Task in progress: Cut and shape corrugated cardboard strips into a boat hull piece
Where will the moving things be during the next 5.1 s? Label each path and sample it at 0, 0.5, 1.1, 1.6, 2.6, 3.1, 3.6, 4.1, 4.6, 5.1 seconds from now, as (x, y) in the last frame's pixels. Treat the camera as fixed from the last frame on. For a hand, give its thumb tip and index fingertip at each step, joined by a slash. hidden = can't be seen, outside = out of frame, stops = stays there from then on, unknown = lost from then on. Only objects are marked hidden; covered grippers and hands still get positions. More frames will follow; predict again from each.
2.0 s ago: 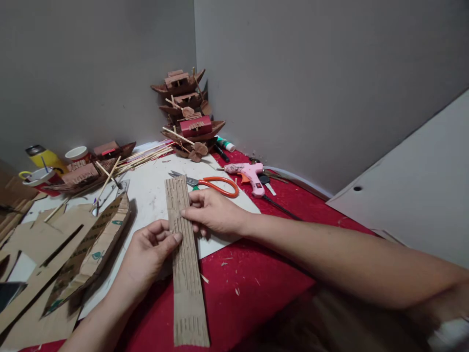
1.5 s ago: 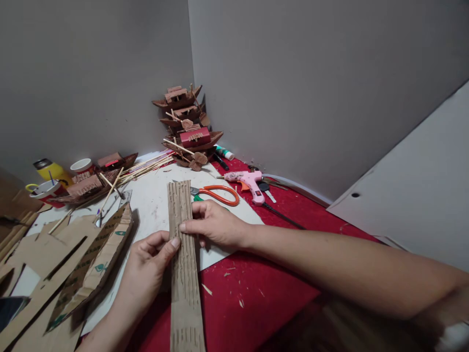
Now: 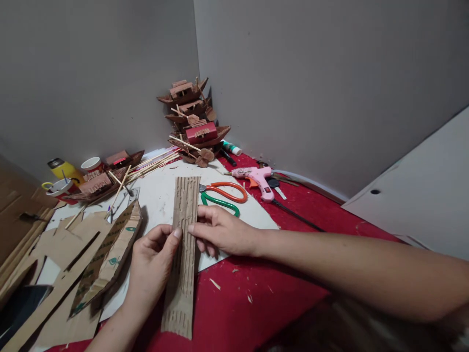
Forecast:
long corrugated cardboard strip: (184, 250) (188, 261) (196, 264) (198, 269) (198, 266) (205, 249) (201, 257) (202, 261) (200, 268) (198, 270)
left hand: (181, 233)/(182, 239) (179, 237)/(175, 228) (184, 236)/(184, 236) (182, 235)/(184, 237) (177, 226)/(176, 233) (142, 214)/(141, 220) (178, 230)/(167, 232) (178, 239)/(186, 231) (166, 228)/(168, 234) (183, 233)/(182, 247)
right hand: (187, 227)/(188, 231) (193, 240)/(190, 244) (194, 239)/(191, 247) (194, 242)/(196, 251) (193, 234)/(187, 240) (199, 222)/(199, 226) (195, 232)/(191, 237) (198, 239)/(205, 243) (194, 237)/(188, 240) (192, 246)/(187, 251)

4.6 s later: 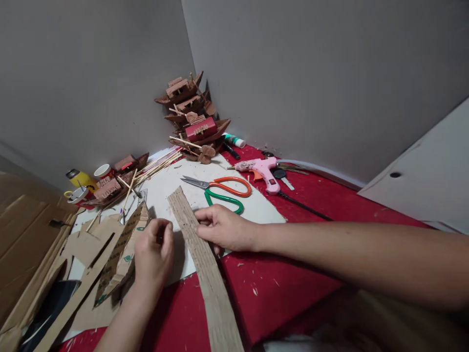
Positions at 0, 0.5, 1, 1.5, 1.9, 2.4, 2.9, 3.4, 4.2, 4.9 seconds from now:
long corrugated cardboard strip: (204, 263) (203, 265) (195, 264) (197, 266) (202, 271) (199, 265) (205, 268) (204, 264) (204, 265) (197, 262)
left hand: (171, 227)/(174, 232) (186, 231)/(187, 244) (187, 232)/(184, 234) (193, 238)/(197, 235) (196, 241)/(201, 243) (193, 236)/(194, 237) (197, 240)/(201, 235) (197, 239)/(197, 237) (198, 239)/(201, 234) (189, 234)/(188, 234)
right hand: (198, 234)/(192, 238) (196, 243)/(191, 247) (189, 228)/(194, 233) (194, 234)/(194, 236) (200, 233)/(197, 240) (197, 224)/(196, 227) (197, 235)/(196, 236) (199, 213)/(200, 218) (194, 235)/(197, 237) (198, 217)/(196, 219)

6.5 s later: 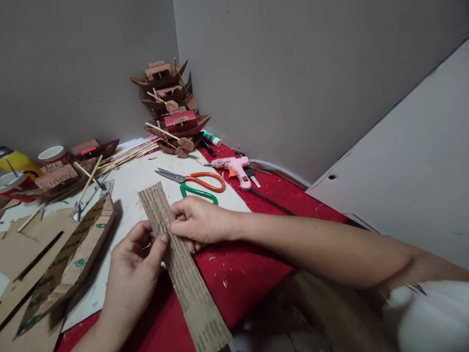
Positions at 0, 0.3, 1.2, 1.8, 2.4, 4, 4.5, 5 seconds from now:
long corrugated cardboard strip: (179, 258) (170, 260) (154, 263) (166, 270) (164, 261) (175, 261) (176, 246) (180, 254)
left hand: (173, 233)/(170, 223) (168, 232)/(165, 223) (160, 227)/(159, 220) (176, 236)/(176, 224) (167, 229)/(161, 222) (160, 230)/(155, 228) unknown
right hand: (173, 230)/(173, 234) (176, 229)/(172, 236) (166, 216)/(169, 222) (167, 228)/(170, 224) (176, 187)/(180, 194) (163, 231)/(161, 240) (164, 230)/(169, 232) (169, 231)/(172, 235)

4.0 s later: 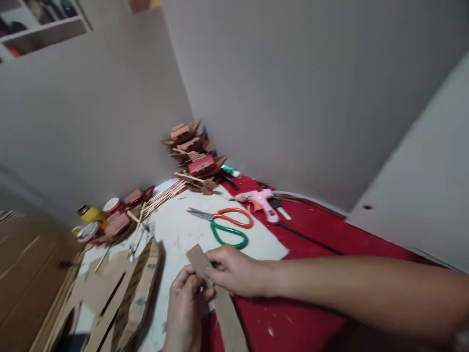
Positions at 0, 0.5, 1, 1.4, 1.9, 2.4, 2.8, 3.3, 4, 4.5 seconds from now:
long corrugated cardboard strip: (223, 303) (221, 287) (226, 296) (229, 306) (225, 298) (224, 302) (229, 307) (228, 294) (228, 304) (231, 274)
right hand: (207, 272)/(207, 282) (208, 272)/(212, 273) (213, 272)/(215, 276) (210, 275)/(208, 284) (208, 268)/(218, 276) (208, 271)/(220, 279) (211, 279)/(218, 284) (212, 266)/(219, 272) (211, 272)/(219, 276) (211, 222)/(213, 225)

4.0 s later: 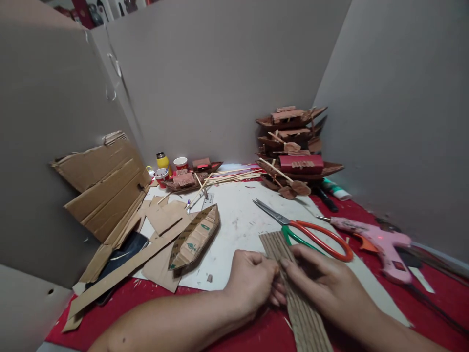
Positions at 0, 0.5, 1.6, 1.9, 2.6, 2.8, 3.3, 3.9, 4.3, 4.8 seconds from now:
long corrugated cardboard strip: (298, 301) (319, 280) (283, 288) (289, 297) (293, 299) (321, 311) (277, 282) (290, 291) (285, 288) (285, 300)
left hand: (281, 269)/(282, 281) (274, 264)/(269, 280) (291, 265)/(286, 262) (301, 272)/(289, 269) (293, 274)/(291, 259) (311, 274)/(304, 265) (279, 255)/(272, 240) (299, 267)/(287, 251) (295, 265)/(287, 250) (295, 273)/(289, 274)
right hand: (282, 263)/(289, 272) (315, 218)/(311, 223) (283, 252)/(283, 251) (281, 262)/(284, 260) (321, 242)/(313, 242) (325, 299)/(304, 299) (282, 253)/(285, 252) (294, 237)/(299, 255) (286, 260)/(283, 251) (283, 267)/(285, 273)

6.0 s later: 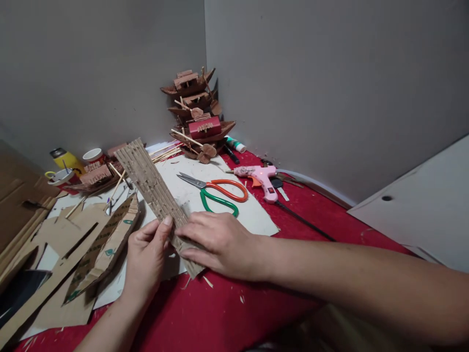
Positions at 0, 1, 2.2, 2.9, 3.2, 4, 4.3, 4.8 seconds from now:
long corrugated cardboard strip: (161, 202) (134, 203) (141, 195) (141, 200) (142, 200) (125, 197) (129, 198) (116, 199)
left hand: (173, 222)/(172, 238) (158, 217)/(158, 231) (174, 232)/(172, 225) (181, 233)/(184, 230) (182, 233)/(186, 228) (159, 211)/(166, 229) (166, 219)/(164, 250) (165, 227)/(168, 257)
right hand: (182, 251)/(178, 239) (187, 242)/(184, 243) (185, 225)/(175, 228) (186, 233)/(175, 236) (187, 234)/(174, 233) (180, 222)/(175, 223) (178, 229)/(185, 244) (177, 225)/(186, 238)

